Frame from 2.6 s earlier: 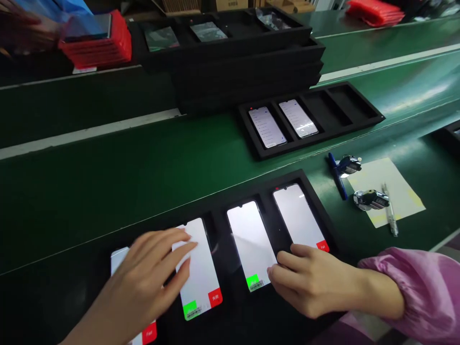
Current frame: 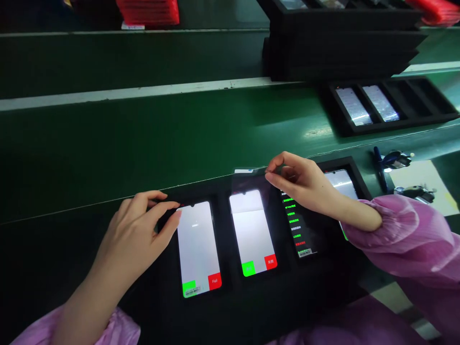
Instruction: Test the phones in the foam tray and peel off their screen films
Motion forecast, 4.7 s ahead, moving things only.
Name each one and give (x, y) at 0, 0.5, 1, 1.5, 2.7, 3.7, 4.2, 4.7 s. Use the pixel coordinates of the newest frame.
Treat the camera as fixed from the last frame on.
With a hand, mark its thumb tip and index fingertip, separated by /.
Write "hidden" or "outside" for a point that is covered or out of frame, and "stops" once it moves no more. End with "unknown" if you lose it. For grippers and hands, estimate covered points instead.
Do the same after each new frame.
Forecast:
clear screen film: (250, 196) (258, 228) stops
clear screen film: (198, 248) (179, 274) (155, 308) (172, 264) (195, 214) (213, 230) stops
right hand: (264, 176)/(270, 178) (315, 258)/(302, 244) (293, 273)/(275, 272) (210, 314)/(221, 314) (195, 201)/(202, 202) (285, 290)/(276, 263) (376, 246)/(359, 234) (312, 213)/(306, 199)

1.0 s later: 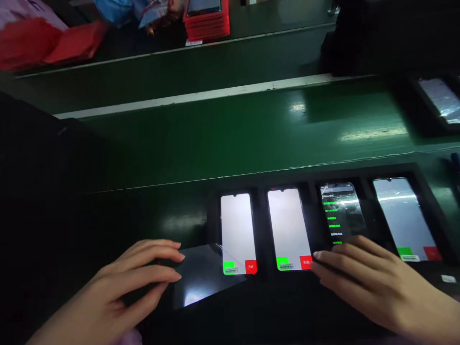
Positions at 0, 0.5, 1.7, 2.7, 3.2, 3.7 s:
clear screen film: (205, 275) (216, 243) (237, 204) (251, 221) stops
left hand: (163, 275)/(182, 280) (193, 224)/(204, 231) (195, 229)/(206, 222) (224, 293)/(233, 271) unknown
right hand: (338, 277)/(314, 273) (247, 294)/(256, 297) (243, 192)/(247, 193) (322, 294)/(312, 265) (449, 276)/(420, 256) (357, 222)/(351, 206)

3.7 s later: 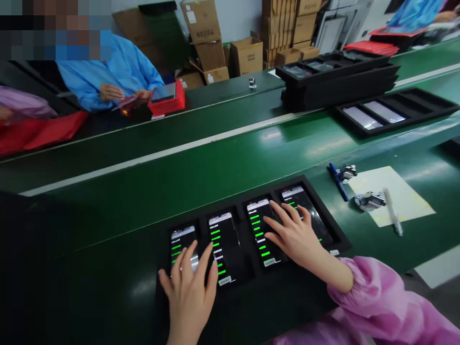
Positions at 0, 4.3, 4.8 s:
stack of black foam trays: (338, 88) hidden (252, 131)
black foam tray with phones: (331, 65) hidden (241, 101)

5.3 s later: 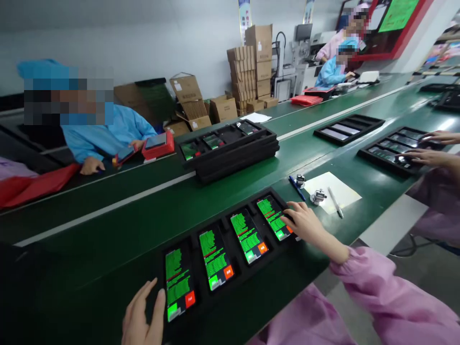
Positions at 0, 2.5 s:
left hand: (160, 285)/(158, 276) (188, 149)/(176, 144)
right hand: (281, 220)/(282, 219) (244, 132)/(249, 129)

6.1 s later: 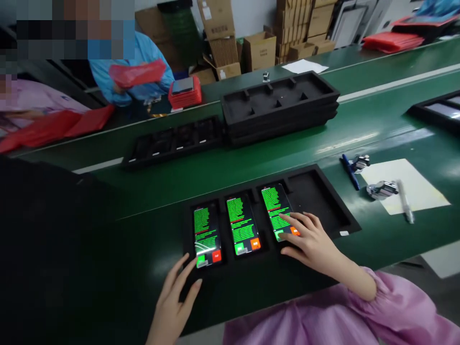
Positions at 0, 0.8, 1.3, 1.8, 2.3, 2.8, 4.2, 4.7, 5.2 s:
right hand: (277, 246)/(278, 237) (260, 262)/(262, 233) (275, 211)/(269, 200) (297, 222)/(289, 210) (296, 228)/(290, 223) (297, 227)/(291, 223) (293, 225)/(289, 220) (251, 236)/(250, 224) (253, 251)/(254, 239)

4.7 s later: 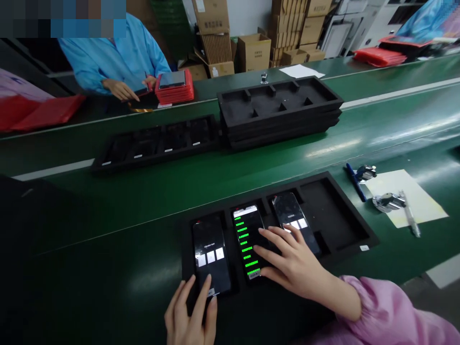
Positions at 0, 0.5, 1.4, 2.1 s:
left hand: (205, 298)/(209, 277) (224, 279)/(219, 255) (204, 306)/(198, 280) (294, 279)/(289, 246)
right hand: (262, 262)/(258, 245) (264, 279)/(263, 263) (268, 273)/(263, 261) (261, 278)/(263, 262)

